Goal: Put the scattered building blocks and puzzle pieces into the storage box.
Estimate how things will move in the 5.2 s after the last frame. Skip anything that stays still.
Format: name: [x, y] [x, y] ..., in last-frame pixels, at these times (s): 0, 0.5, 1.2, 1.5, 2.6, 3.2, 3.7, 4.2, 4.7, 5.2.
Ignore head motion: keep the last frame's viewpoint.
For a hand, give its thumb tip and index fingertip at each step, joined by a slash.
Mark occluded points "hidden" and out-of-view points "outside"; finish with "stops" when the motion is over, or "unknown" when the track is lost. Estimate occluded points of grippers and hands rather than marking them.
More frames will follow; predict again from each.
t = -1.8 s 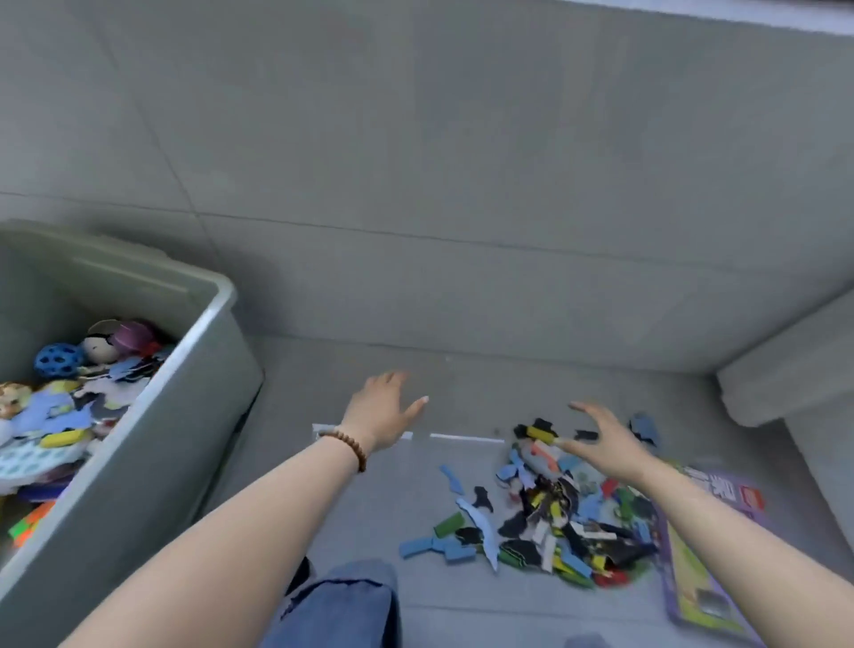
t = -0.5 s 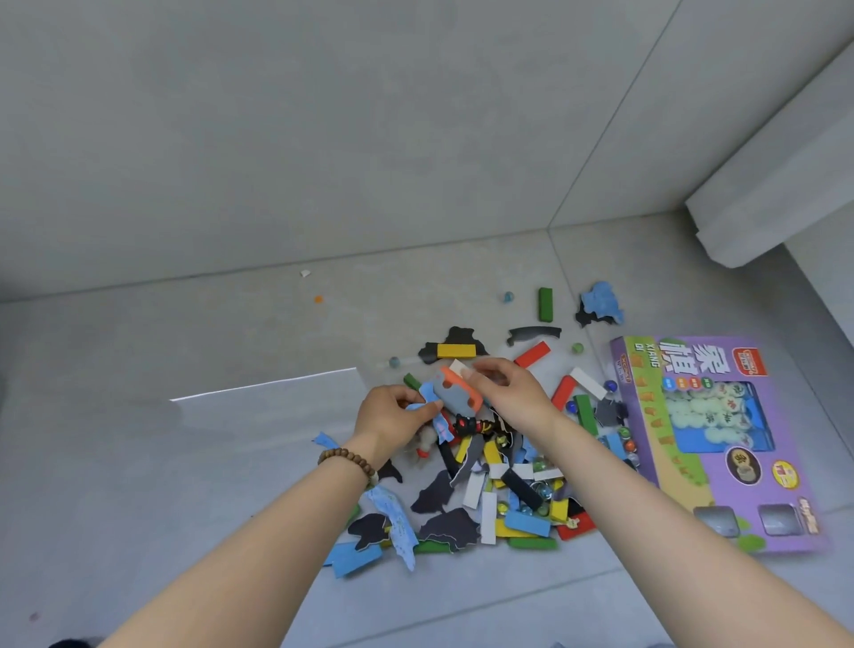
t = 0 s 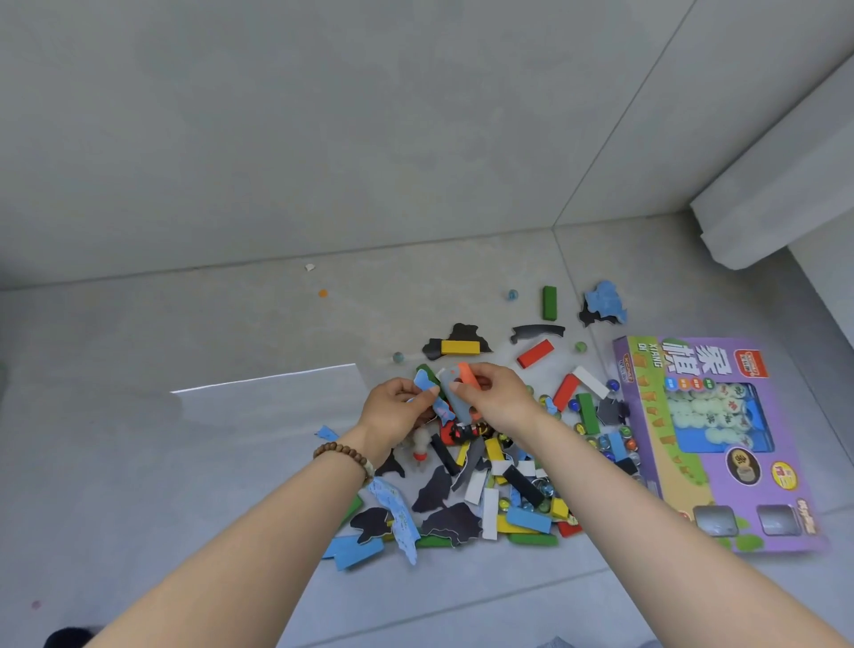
orange and grey toy: [460, 386] [471, 373] [471, 365] [473, 359] [378, 404] [395, 404] [363, 424] [362, 428] [339, 417] [303, 429]
small light blue puzzle piece: [434, 395] [438, 375] [437, 376] [432, 387] [402, 393] [395, 401] [389, 408] [388, 415] [366, 393] [332, 406]
yellow block: [460, 347] hidden hidden hidden [449, 366] [248, 334] stops
large black puzzle piece: [458, 337] [458, 337] [458, 337] [457, 341] [453, 358] [402, 361] [396, 363] [396, 363] [392, 367] [397, 383]
blue block: hidden hidden hidden hidden [449, 409] [449, 409] [444, 413] [407, 378] [321, 375] [282, 390]
left hand: [437, 386]/[429, 396] [439, 362]/[438, 369] [433, 357]/[439, 357] [427, 354]/[446, 359] [369, 342]/[391, 363] [405, 348]/[419, 366] [381, 373]/[382, 385] [368, 365]/[385, 380] [352, 366]/[356, 375] [317, 376]/[321, 379]
right hand: [453, 377]/[454, 365] [463, 352]/[453, 353] [461, 344]/[447, 349] [465, 335]/[456, 340] [442, 363]/[466, 344] [423, 360]/[419, 361] [438, 420]/[447, 397] [420, 380]/[425, 374] [403, 359]/[405, 350] [401, 386]/[415, 367]

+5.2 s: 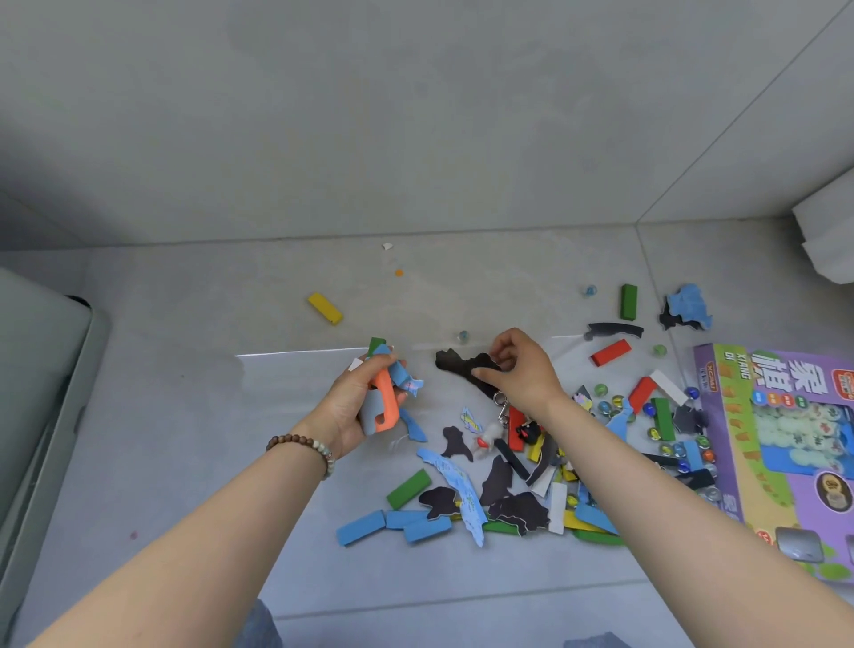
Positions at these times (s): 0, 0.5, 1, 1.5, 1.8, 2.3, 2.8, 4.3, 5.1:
orange and grey toy: [379, 404] [363, 435] [334, 459] [341, 459] [367, 455] [475, 471] [488, 470] [478, 458] outside
small light blue puzzle piece: [410, 385] [393, 438] [362, 476] [370, 478] [400, 475] [541, 504] hidden hidden hidden
large black puzzle piece: [468, 369] [445, 461] [435, 482] [432, 476] [478, 449] [603, 474] [591, 464] [671, 470] outside
long light blue puzzle piece: [460, 490] [472, 518] [458, 484] [460, 536] [505, 515] [627, 537] [614, 525] [667, 522] outside
blue block: [391, 363] [377, 435] [338, 504] [346, 509] [384, 503] [571, 531] [619, 539] [588, 518] hidden
left hand: [397, 354]/[400, 357] [385, 402]/[390, 402] [351, 441]/[354, 440] [359, 444]/[361, 440] [393, 438]/[390, 442] [538, 469]/[527, 466] [563, 467]/[544, 463] [544, 452]/[533, 456] outside
right hand: [472, 372]/[488, 355] [449, 478]/[467, 466] [421, 521]/[461, 465] [420, 499]/[444, 495] [472, 484]/[482, 457] [621, 487]/[650, 488] [608, 471]/[676, 484] [658, 459]/[655, 448] outside

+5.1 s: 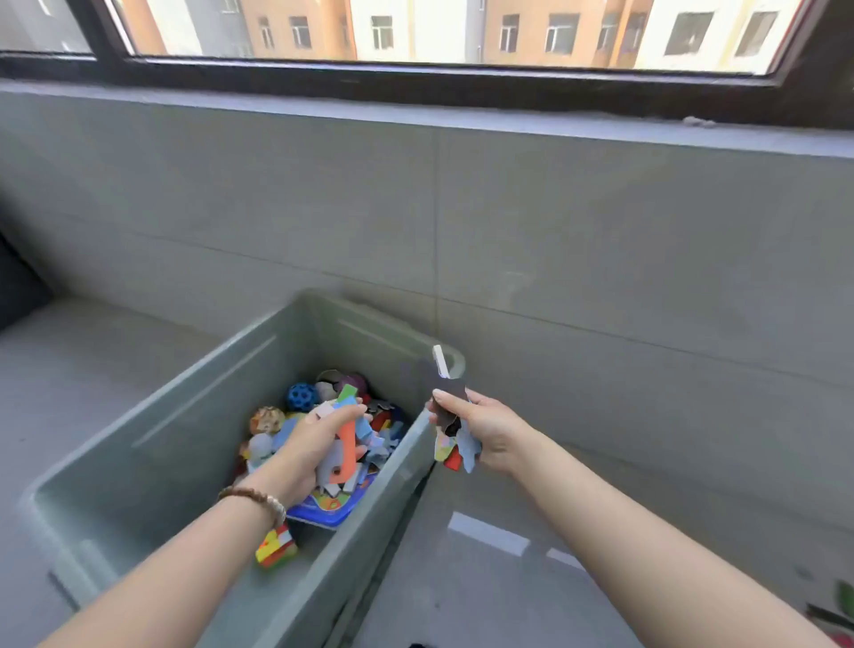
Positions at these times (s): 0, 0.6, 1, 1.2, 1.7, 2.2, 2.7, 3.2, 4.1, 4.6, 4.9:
orange and grey toy: [340, 454] [339, 474] [339, 474] [339, 474] hidden hidden hidden hidden hidden hidden hidden
blue block: outside outside outside outside outside outside [628, 646] outside hidden hidden hidden
green block: outside outside outside outside outside outside outside outside [549, 598] [531, 593] [537, 609]
rounded black puzzle piece: outside outside outside outside outside outside outside [575, 609] hidden hidden hidden
left hand: [365, 409]/[361, 415] [293, 418]/[276, 415] [424, 457]/[400, 421] [540, 513]/[504, 459] outside/[600, 601] outside [623, 621]/[639, 634] [593, 625]/[608, 633] [575, 594]/[566, 608] [565, 619]/[546, 602] [570, 634]/[552, 608]
right hand: [432, 397]/[434, 395] [379, 406]/[382, 371] [666, 506]/[669, 449] [841, 633]/[841, 554] outside outside outside/[687, 644] outside [627, 628]/[634, 632] outside/[635, 647] outside

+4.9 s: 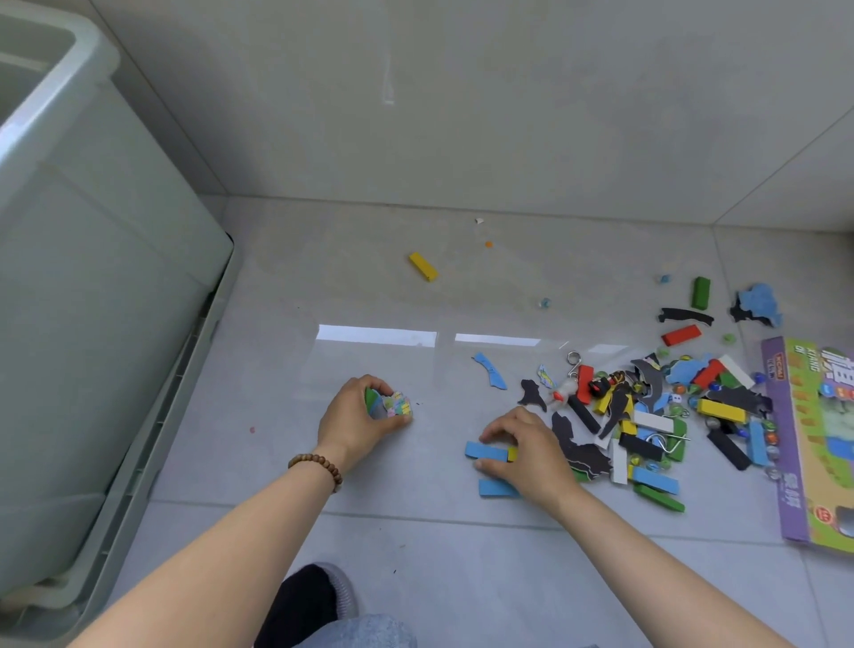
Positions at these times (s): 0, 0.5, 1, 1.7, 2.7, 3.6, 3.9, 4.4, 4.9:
blue block: hidden [409, 418] [468, 419] hidden hidden hidden hidden hidden hidden
blue block: [487, 452] [402, 394] [484, 414] [481, 421] hidden hidden hidden hidden hidden
blue block: [498, 488] [498, 488] [498, 488] [498, 488] [496, 428] [479, 431] [476, 429] [512, 378] [508, 388]
green block: [371, 399] [407, 411] [449, 425] [451, 440] [478, 419] [463, 422] [459, 421] [494, 368] [492, 374]
yellow block: [512, 454] [512, 454] [512, 454] [466, 430] [485, 445] [470, 448] [468, 447] [500, 393] [496, 402]
handful of blocks and puzzle pieces: hidden hidden hidden hidden [594, 470] [593, 445] [606, 416] [630, 392] [626, 380]
left hand: [411, 412]/[390, 393] [439, 393]/[444, 379] [480, 378]/[497, 391] [464, 376]/[497, 400] [524, 411]/[521, 425] [508, 418]/[502, 427] [506, 417]/[497, 425] [544, 363]/[533, 374] [543, 373]/[533, 375]
right hand: [474, 459]/[480, 440] [506, 395]/[508, 383] [501, 398]/[506, 386] [476, 426]/[487, 416] [578, 445]/[587, 436] [581, 441]/[585, 427] [595, 412]/[597, 409] [598, 380]/[612, 366] [610, 360]/[603, 371]

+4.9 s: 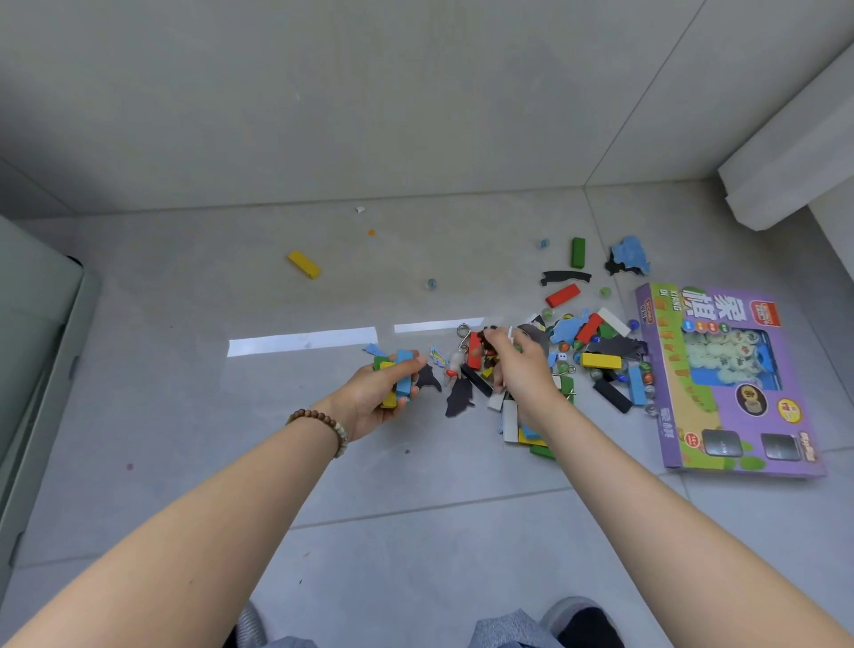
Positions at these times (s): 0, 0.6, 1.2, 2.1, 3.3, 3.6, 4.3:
yellow block: [303, 263] [303, 263] [303, 263] [303, 263] [303, 263] [304, 265] [362, 277]
blue block: [403, 374] [428, 388] [420, 365] outside hidden hidden hidden
green block: [379, 363] [389, 361] [399, 359] outside hidden hidden hidden
yellow block: [388, 390] [414, 402] [410, 388] outside hidden hidden hidden
handful of blocks and puzzle pieces: [502, 347] [483, 363] [485, 359] outside hidden hidden hidden
left hand: [424, 354]/[421, 357] [452, 364]/[454, 376] [442, 344]/[439, 358] outside [239, 256]/[209, 218] [306, 277]/[294, 235] [362, 279]/[363, 265]
right hand: [487, 331]/[485, 342] [449, 360]/[486, 373] [484, 335]/[484, 356] outside [397, 283]/[395, 248] [424, 294]/[424, 267] [443, 279]/[432, 275]

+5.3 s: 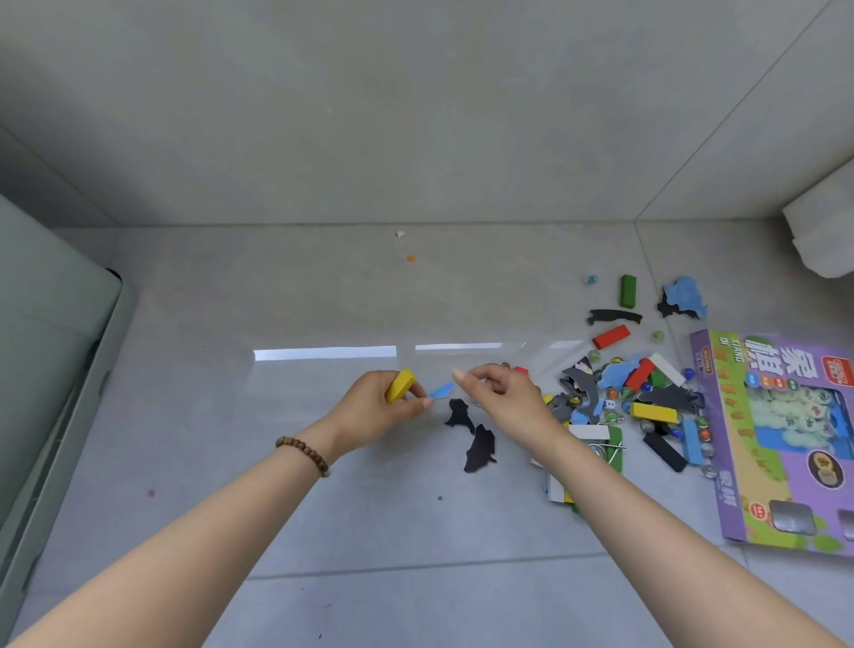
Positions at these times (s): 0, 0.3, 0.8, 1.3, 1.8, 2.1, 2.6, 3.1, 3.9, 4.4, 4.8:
yellow block: [399, 386] [397, 385] [393, 406] [390, 412] [401, 412] [405, 412] [409, 414] [409, 409] [408, 422] [438, 412] [462, 393]
curved blue puzzle piece: [442, 390] [446, 386] [381, 390] [378, 396] [388, 398] [391, 399] [395, 401] [397, 398] [412, 420] [421, 434] [448, 396]
small black puzzle piece: [459, 414] [459, 414] [458, 413] [452, 412] [447, 413] [447, 415] [452, 425] [456, 411] [399, 441] [438, 431] hidden
oblong black puzzle piece: [480, 449] [480, 449] [480, 449] [480, 449] [480, 449] [480, 449] [480, 449] [480, 449] [479, 450] [491, 422] [468, 420]
left hand: [433, 395]/[424, 405] [405, 354]/[419, 392] [397, 375]/[410, 397] [393, 382]/[409, 402] [403, 387]/[421, 408] [405, 386]/[427, 407] [407, 389]/[430, 405] [409, 389]/[431, 395] [402, 397]/[427, 423] [434, 392]/[460, 411] [484, 400]/[484, 399]
right hand: [454, 373]/[459, 385] [452, 358]/[460, 374] [455, 411]/[484, 378] [454, 414]/[471, 398] [445, 415]/[464, 403] [449, 417]/[466, 408] [448, 412]/[460, 399] [457, 396]/[463, 395] [464, 469]/[479, 427] [483, 418]/[495, 403] [530, 387]/[533, 371]

